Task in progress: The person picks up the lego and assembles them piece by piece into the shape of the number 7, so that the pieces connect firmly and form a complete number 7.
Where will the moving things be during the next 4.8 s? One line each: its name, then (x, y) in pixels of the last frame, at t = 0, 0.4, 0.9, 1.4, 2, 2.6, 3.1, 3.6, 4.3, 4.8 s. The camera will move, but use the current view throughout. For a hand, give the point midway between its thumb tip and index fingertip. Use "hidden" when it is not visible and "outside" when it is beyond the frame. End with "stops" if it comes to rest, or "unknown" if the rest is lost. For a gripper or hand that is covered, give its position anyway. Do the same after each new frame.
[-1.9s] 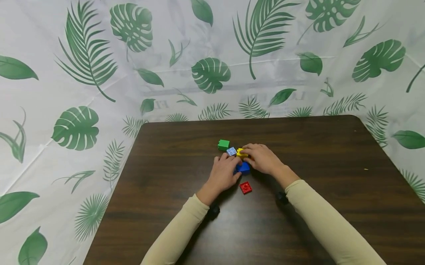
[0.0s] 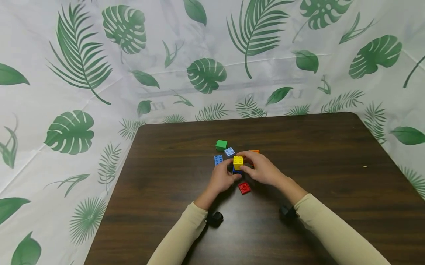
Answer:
right hand: (240, 161) (239, 163) (240, 163) (240, 163) (241, 164) (241, 163) (241, 163) (241, 164) (240, 157) (233, 145)

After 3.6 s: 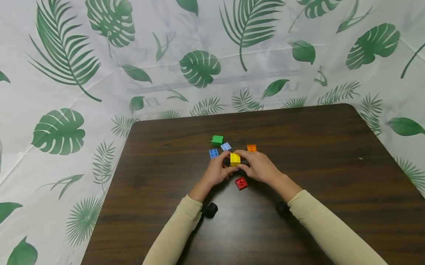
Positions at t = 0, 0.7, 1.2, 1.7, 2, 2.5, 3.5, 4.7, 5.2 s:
green square brick: (217, 140) (217, 140) (217, 140) (217, 141) (226, 140) (240, 142) (250, 144) (238, 152) (236, 154)
right hand: (237, 160) (236, 153) (229, 140) (226, 142) (231, 144) (244, 145) (253, 141) (239, 151) (238, 153)

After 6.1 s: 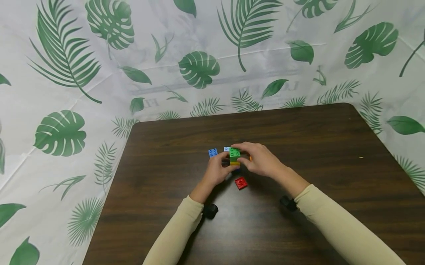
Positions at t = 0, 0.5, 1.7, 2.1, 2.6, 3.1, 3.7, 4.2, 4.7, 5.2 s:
long orange plate: (251, 158) (251, 158) (251, 158) (251, 158) (252, 153) (252, 156) (246, 140) (235, 140) (229, 151) (229, 151)
right hand: (237, 154) (236, 154) (236, 153) (248, 148) (257, 152) (259, 158) (253, 142) (241, 144) (237, 154) (238, 155)

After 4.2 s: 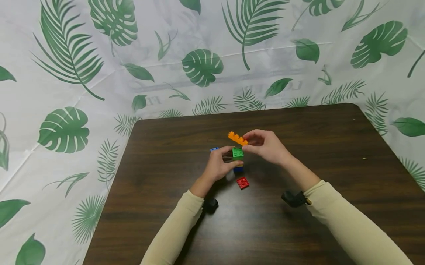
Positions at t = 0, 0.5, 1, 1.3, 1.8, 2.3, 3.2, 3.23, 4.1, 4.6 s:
long orange plate: (238, 139) (232, 150) stops
red square plate: (243, 183) (243, 183) (243, 183) (243, 183) (243, 183) (243, 183) (243, 182) (243, 182) (227, 185) (207, 182)
left hand: (243, 156) (242, 157) (242, 157) (241, 157) (241, 156) (242, 157) (234, 159) (233, 160) (231, 184) (210, 180)
right hand: (245, 144) (241, 154) (241, 155) (240, 155) (240, 155) (241, 155) (247, 181) (247, 182) (230, 187) (219, 176)

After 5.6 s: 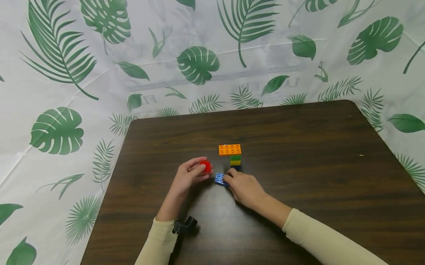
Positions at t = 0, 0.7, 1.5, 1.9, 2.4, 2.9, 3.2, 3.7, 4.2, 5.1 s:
red square plate: (206, 167) (214, 151) (214, 152) (214, 153) stops
long blue brick: (222, 179) (232, 169) (223, 142) (219, 145) (220, 146) stops
left hand: (208, 162) (214, 143) (216, 141) (214, 140) (217, 142) stops
right hand: (227, 183) (237, 171) (227, 143) (223, 146) (223, 143) (226, 142) stops

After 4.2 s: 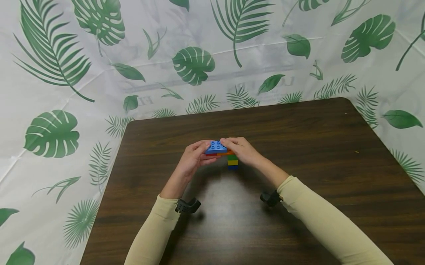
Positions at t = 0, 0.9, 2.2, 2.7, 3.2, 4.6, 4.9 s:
pale blue square plate: hidden hidden hidden hidden (241, 152) (238, 141) (235, 143)
right hand: (223, 143) (223, 144) (234, 144) (235, 152) (244, 155) (241, 146) (237, 148)

